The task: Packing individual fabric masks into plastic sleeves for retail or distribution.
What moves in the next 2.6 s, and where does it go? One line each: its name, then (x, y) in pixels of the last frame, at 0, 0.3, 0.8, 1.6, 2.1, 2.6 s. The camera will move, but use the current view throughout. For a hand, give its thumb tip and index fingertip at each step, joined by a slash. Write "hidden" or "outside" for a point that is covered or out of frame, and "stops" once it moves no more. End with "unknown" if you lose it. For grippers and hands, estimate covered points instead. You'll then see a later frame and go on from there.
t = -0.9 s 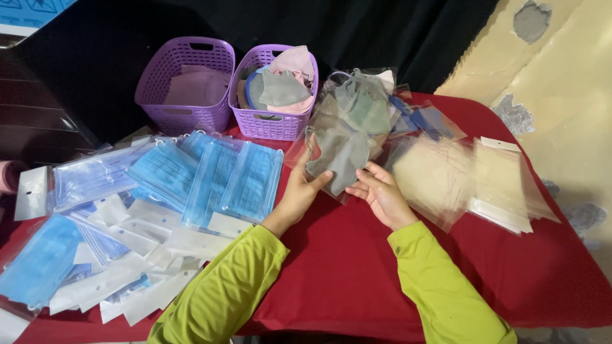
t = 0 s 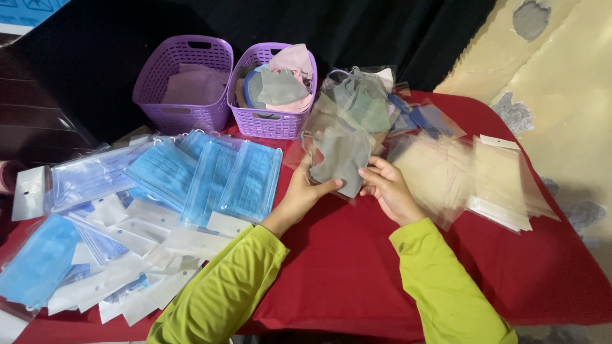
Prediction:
gray fabric mask in clear plastic sleeve: (340, 158) (340, 157) (335, 159) (371, 101) stops
left hand: (342, 180)/(321, 139) (345, 182)/(339, 158) (352, 192)/(344, 168) (352, 212)/(352, 183) (340, 188)/(345, 169) (310, 96)/(295, 91)
right hand: (360, 170)/(359, 159) (360, 168)/(360, 158) (358, 169)/(360, 159) (385, 152)/(380, 145) (372, 171)/(388, 148) (372, 170)/(385, 156)

